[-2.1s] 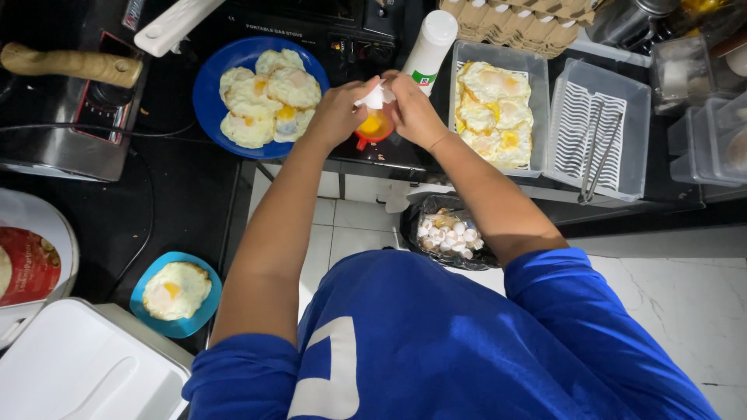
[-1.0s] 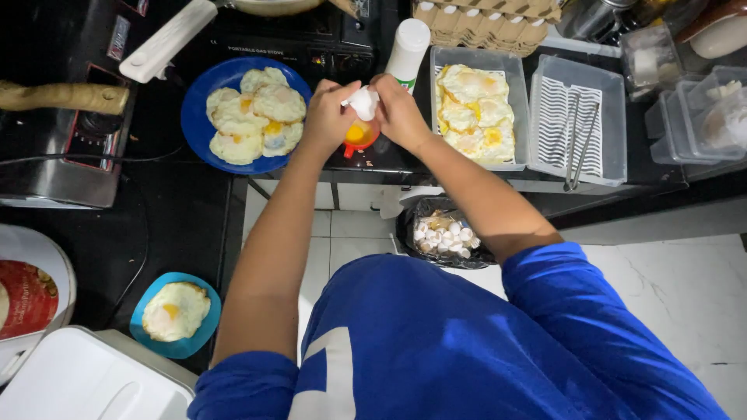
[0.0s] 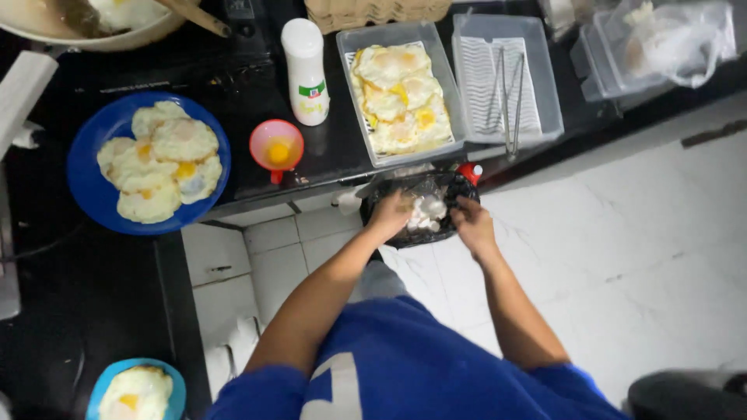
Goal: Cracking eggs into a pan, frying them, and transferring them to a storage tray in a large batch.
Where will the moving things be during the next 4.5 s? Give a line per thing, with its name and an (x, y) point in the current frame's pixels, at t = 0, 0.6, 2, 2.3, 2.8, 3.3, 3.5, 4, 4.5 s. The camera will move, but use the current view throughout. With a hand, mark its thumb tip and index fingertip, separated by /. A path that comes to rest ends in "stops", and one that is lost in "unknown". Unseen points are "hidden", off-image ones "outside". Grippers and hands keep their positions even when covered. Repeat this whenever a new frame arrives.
white seasoning bottle: (306, 73) (294, 66) (329, 94) (342, 100) (341, 97) (353, 100) (350, 96) (305, 61) (297, 84)
small teal plate with fried egg: (137, 397) (137, 397) (137, 397) (137, 397) (137, 397) (126, 386) (109, 376) (107, 382) hidden
left hand: (414, 215)/(406, 193) (290, 300)/(284, 288) (284, 314)/(281, 298) (260, 326)/(260, 313) outside/(188, 413) (165, 405)/(181, 391) (158, 385)/(174, 371) (298, 274)/(302, 270) (349, 210)/(343, 204)
right hand: (452, 209)/(455, 197) (274, 67)/(315, 27) (319, 105)/(256, 82) (333, 105)/(268, 78) (331, 107)/(266, 77) (343, 116)/(287, 81) (340, 111)/(289, 67) (281, 69)/(311, 25) (347, 224)/(347, 209)

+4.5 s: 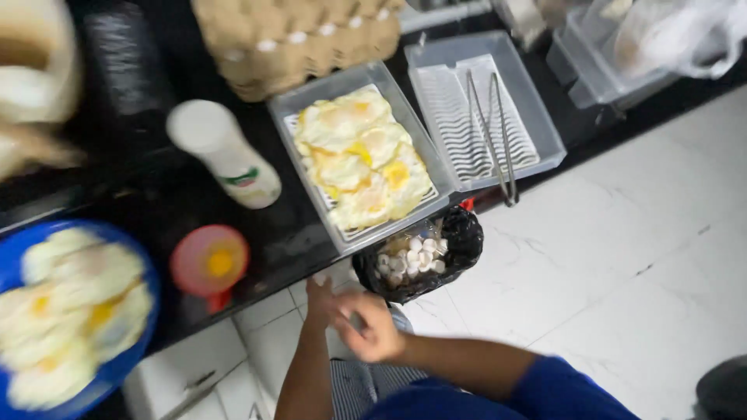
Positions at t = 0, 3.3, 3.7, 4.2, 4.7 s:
large blue plate of fried eggs: (64, 317) outside outside outside outside
left hand: (334, 271)/(328, 264) outside outside outside outside
right hand: (328, 311)/(324, 292) outside outside outside outside

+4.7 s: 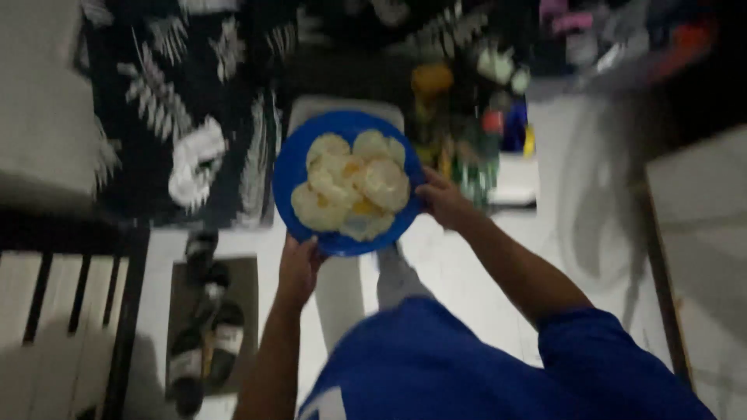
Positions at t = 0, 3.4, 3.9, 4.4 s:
left hand: (316, 236)/(301, 211) outside unknown

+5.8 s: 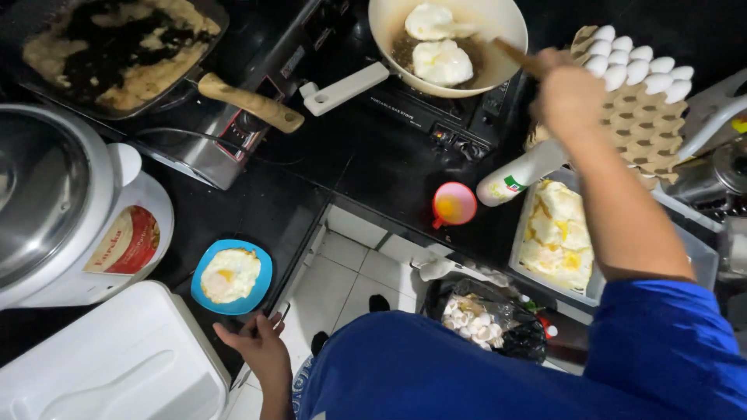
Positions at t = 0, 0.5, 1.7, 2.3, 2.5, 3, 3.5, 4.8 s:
small teal plate with fried egg: (231, 276) (231, 276) (231, 276) (231, 276) (231, 276) (232, 278) (244, 262) (316, 185)
slotted spatula with wooden handle: (519, 57) (549, 32) (462, 58) (463, 66) (470, 72) (490, 78) (492, 84) (486, 96)
fried egg: (432, 21) (432, 21) (395, 24) (401, 16) (408, 12) (437, 19) (441, 25) (445, 41)
left hand: (258, 318)/(215, 329) (248, 315)/(214, 322) (252, 331)/(220, 332) (245, 327)/(207, 335) (241, 323)/(204, 335) (237, 312)/(210, 301) (246, 295)/(224, 281) (306, 208)/(291, 192)
right hand: (545, 99)/(546, 69) (592, 31)/(590, 25) (505, 68)/(501, 65) (506, 90)/(505, 85) (510, 98)/(509, 96) (532, 110)/(531, 109) (533, 119)/(531, 116) (518, 121)/(520, 125)

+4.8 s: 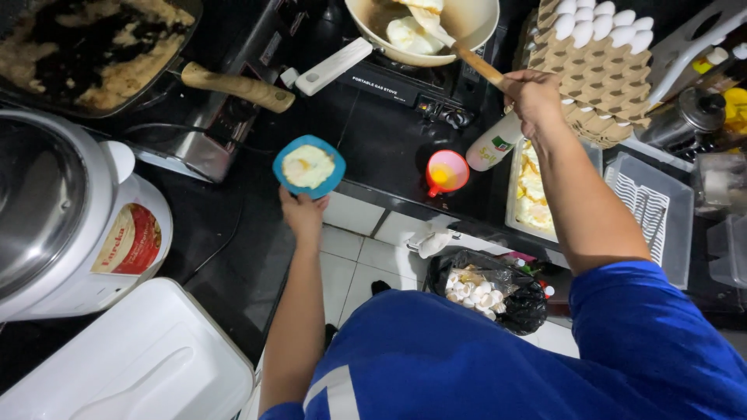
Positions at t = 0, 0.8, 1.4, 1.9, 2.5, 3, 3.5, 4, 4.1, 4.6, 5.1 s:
small teal plate with fried egg: (309, 167) (360, 144) stops
slotted spatula with wooden handle: (467, 56) (463, 58) (458, 55) (462, 54) (462, 55) (492, 85) (446, 156) (440, 159) (439, 154) (443, 154) (447, 142)
fried egg: (423, 3) hidden hidden hidden hidden (418, 33) (372, 131) (368, 144) stops
left hand: (302, 192)/(284, 179) (329, 177)/(314, 173) (264, 214)/(247, 207) (267, 213)/(255, 204) stops
right hand: (500, 78)/(502, 81) (491, 82)/(493, 84) (485, 75)/(490, 81) (490, 76)/(491, 80) (491, 76)/(493, 80) (557, 120)/(551, 116) (506, 173)/(499, 163) (495, 169)/(487, 162) (496, 165)/(488, 159) (500, 163)/(493, 156) (504, 148)/(494, 143)

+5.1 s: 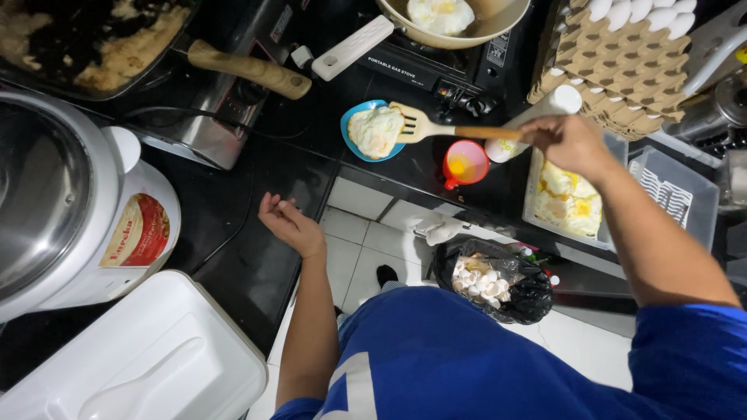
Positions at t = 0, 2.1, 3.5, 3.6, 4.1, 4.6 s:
red plastic cup: (466, 163) (459, 168) (402, 51) (395, 12) outside outside
slotted spatula with wooden handle: (467, 132) (518, 2) outside outside outside outside
fried egg: (440, 14) (440, 14) hidden hidden outside outside
left hand: (279, 203)/(267, 195) (443, 194)/(444, 197) (352, 92)/(357, 109) (345, 47)/(352, 64) outside outside
right hand: (528, 141)/(517, 135) outside (534, 37)/(529, 39) (544, 37)/(538, 36) (566, 30)/(562, 28) (559, 47)/(558, 44)

